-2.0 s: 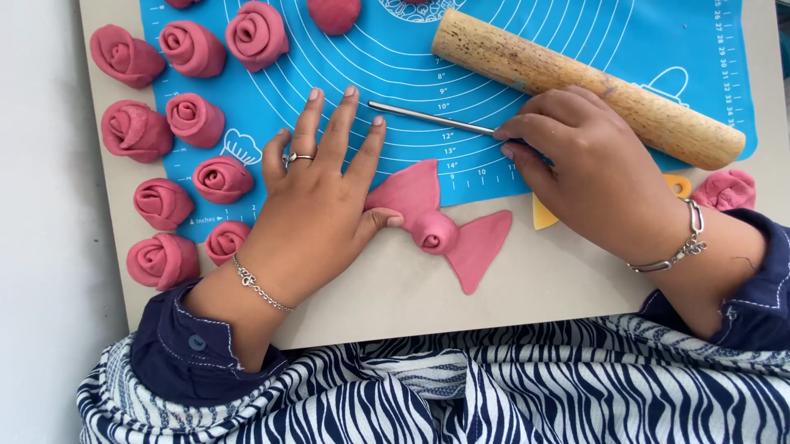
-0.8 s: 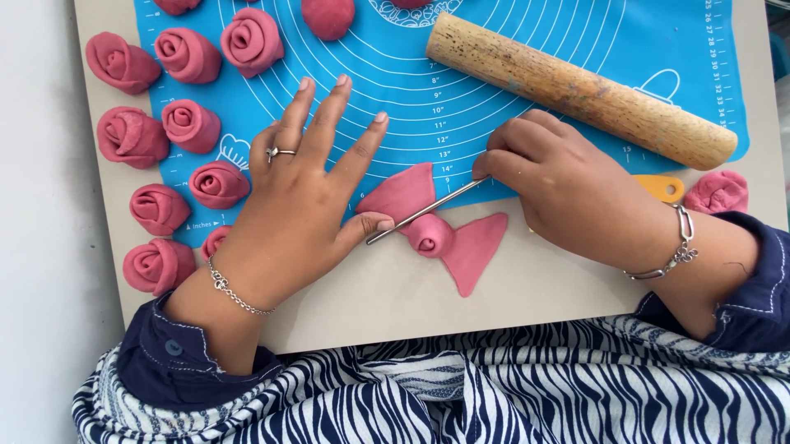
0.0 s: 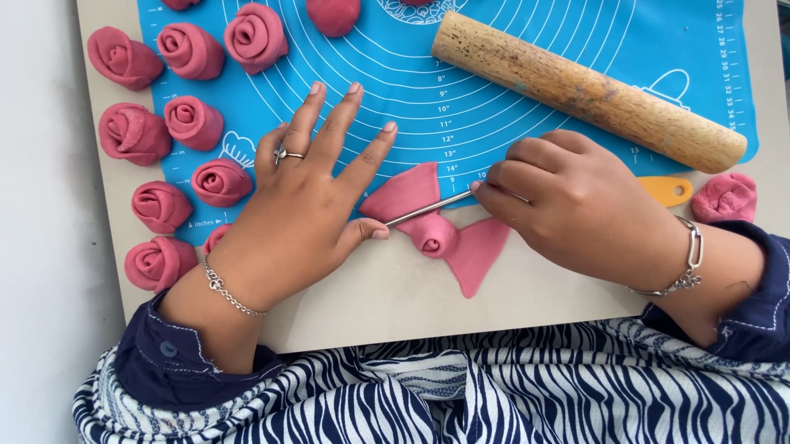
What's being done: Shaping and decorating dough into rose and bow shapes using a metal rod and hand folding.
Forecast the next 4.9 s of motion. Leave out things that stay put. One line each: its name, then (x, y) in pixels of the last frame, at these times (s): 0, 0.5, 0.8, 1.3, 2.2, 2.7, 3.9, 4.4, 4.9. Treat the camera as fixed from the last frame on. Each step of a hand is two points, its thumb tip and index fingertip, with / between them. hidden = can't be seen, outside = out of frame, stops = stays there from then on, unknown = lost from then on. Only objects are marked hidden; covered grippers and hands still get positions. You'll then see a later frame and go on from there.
thin metal rod: (457, 197) (453, 196) (453, 195) (449, 189) (447, 181) (443, 180) (448, 164) (448, 158) (441, 186)
left hand: (387, 232)/(392, 132) (370, 208)/(401, 133) (371, 217)/(402, 139) (364, 196)/(395, 122) (385, 196)/(345, 216) (380, 192)/(376, 194) (356, 173)/(386, 168) (361, 172)/(382, 158) (369, 224)/(366, 215)
right hand: (494, 187)/(490, 193) (492, 191)/(484, 197) (492, 191)/(482, 193) (490, 186)/(475, 178) (496, 180)/(465, 172) (496, 180)/(459, 174) (496, 167)/(453, 144) (492, 155)/(461, 127) (488, 153)/(462, 166)

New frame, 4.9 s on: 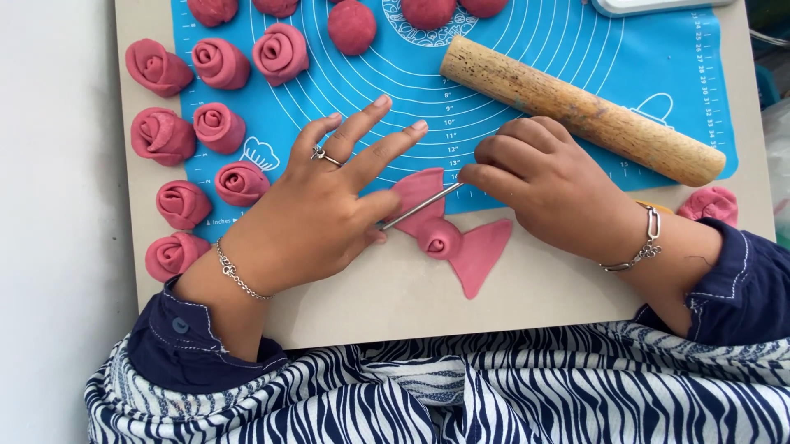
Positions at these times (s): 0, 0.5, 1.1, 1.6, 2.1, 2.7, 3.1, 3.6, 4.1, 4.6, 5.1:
thin metal rod: (447, 191) (446, 200) (440, 197) (441, 190) (436, 197) (433, 192) (428, 187) (430, 185) (422, 184) stops
left hand: (378, 226)/(376, 215) (394, 272)/(435, 163) (386, 261)/(399, 143) (381, 258)/(397, 139) (386, 254)/(411, 146) (381, 248)/(405, 142) (374, 240)/(401, 145) (385, 245)/(407, 145) (369, 232)/(389, 140) (379, 239)/(394, 141) (367, 234)/(383, 139)
right hand: (490, 163)/(466, 174) (472, 173)/(459, 181) (460, 182)/(444, 179) (458, 183)/(460, 187) (453, 185)/(445, 190) (447, 186)/(448, 191) (453, 189)/(437, 182) (459, 199)/(433, 189) (462, 195)/(420, 177) (452, 199)/(421, 177) (450, 218)/(421, 176)

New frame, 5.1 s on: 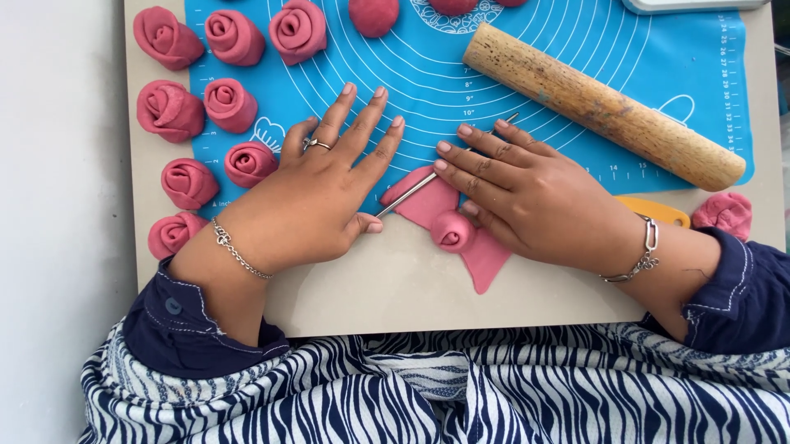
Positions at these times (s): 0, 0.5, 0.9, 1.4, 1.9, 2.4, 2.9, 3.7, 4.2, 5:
thin metal rod: (437, 174) (433, 165) (432, 160) (445, 161) (462, 156) (458, 162) (468, 230) (489, 219) (492, 218) (499, 221)
left hand: (376, 224)/(399, 127) (366, 208)/(392, 125) (365, 206)/(387, 122) (359, 195)/(382, 117) (376, 178)/(391, 98) (381, 203)/(408, 120) (429, 228)/(449, 119) (470, 286)/(491, 159) (476, 287)/(488, 154) (475, 297)/(483, 154)
right hand: (465, 211)/(437, 167) (466, 216)/(429, 154) (458, 207)/(422, 145) (465, 159)/(445, 146) (485, 147)/(472, 147) (479, 154)/(467, 147) (513, 169)/(493, 188) (508, 190)/(494, 201) (507, 190)/(493, 207) (517, 198)/(516, 215)

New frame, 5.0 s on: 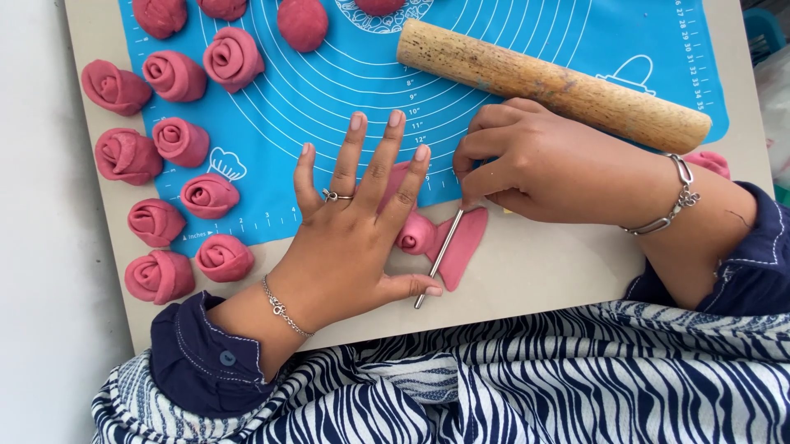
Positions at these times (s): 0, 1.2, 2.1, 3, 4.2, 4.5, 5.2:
thin metal rod: (458, 218) (470, 224) (484, 228) (488, 233) (487, 231) (485, 217) (436, 132)
left hand: (449, 296)/(427, 155) (454, 311)/(429, 155) (463, 326)/(466, 184) (473, 324)/(474, 188) (466, 315)/(472, 186) (449, 269)/(421, 150) (345, 161)/(338, 98)
right hand: (474, 192)/(475, 209) (491, 202)/(488, 222) (496, 216)/(497, 225) (501, 218)/(507, 232) (501, 221)/(506, 230) (491, 214)/(472, 220) (474, 136)/(454, 120)

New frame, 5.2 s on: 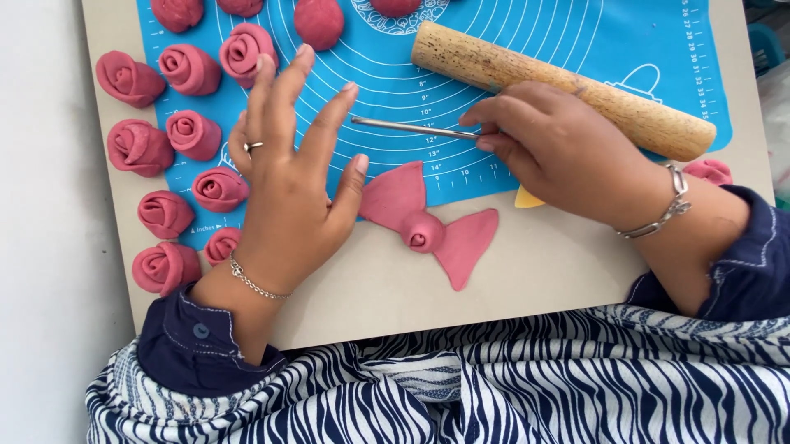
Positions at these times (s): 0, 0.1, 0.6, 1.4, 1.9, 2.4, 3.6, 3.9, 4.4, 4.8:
thin metal rod: (449, 133) (451, 138) (465, 138) stops
left hand: (359, 159)/(355, 96) (364, 164)/(366, 101) (375, 169)/(376, 108) (380, 172)/(383, 115) (393, 285)/(374, 253) (498, 279)/(442, 285) (419, 261)/(410, 279) (408, 253)/(400, 265) (396, 247)/(395, 251) (386, 245)/(392, 242)
right hand: (487, 138)/(467, 122) (479, 144)/(465, 128) (496, 191)/(493, 198) (489, 219)/(495, 223) (484, 220)/(465, 235) (474, 228)/(451, 232) (452, 212)/(451, 216) (440, 213)/(441, 206) (431, 205)/(432, 198) (428, 205)/(429, 201)

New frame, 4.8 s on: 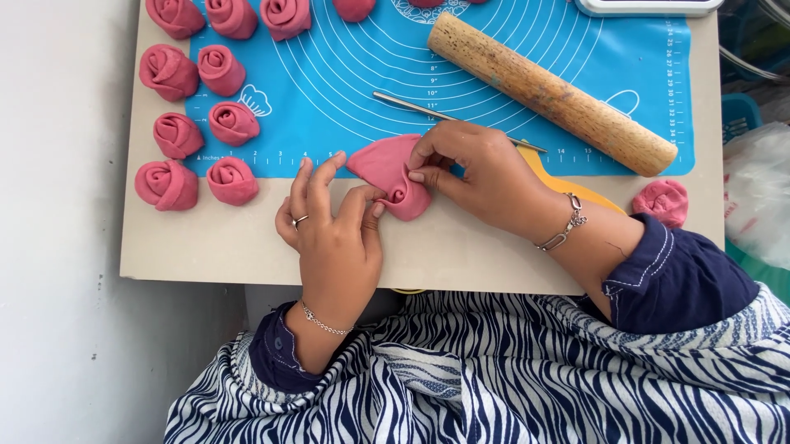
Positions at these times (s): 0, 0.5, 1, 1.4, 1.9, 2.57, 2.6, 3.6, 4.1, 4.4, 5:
left hand: (371, 205)/(376, 204) (369, 205)/(378, 204) (374, 211)/(384, 214) (394, 238)/(398, 244) (432, 241)/(393, 230) (396, 215)/(389, 229) (395, 215)/(389, 227) (371, 206)/(383, 200) (378, 201)/(377, 207) (383, 215)/(388, 201) (410, 219)/(390, 195)
right hand: (415, 173)/(416, 169) (424, 202)/(398, 180) (424, 202)/(404, 199) (424, 202)/(410, 191) (423, 205)/(410, 203) (424, 168)/(420, 174) (424, 165)/(420, 174) (416, 175)/(422, 170) (416, 214)/(403, 183) (415, 222)/(401, 180) (418, 213)/(402, 176)

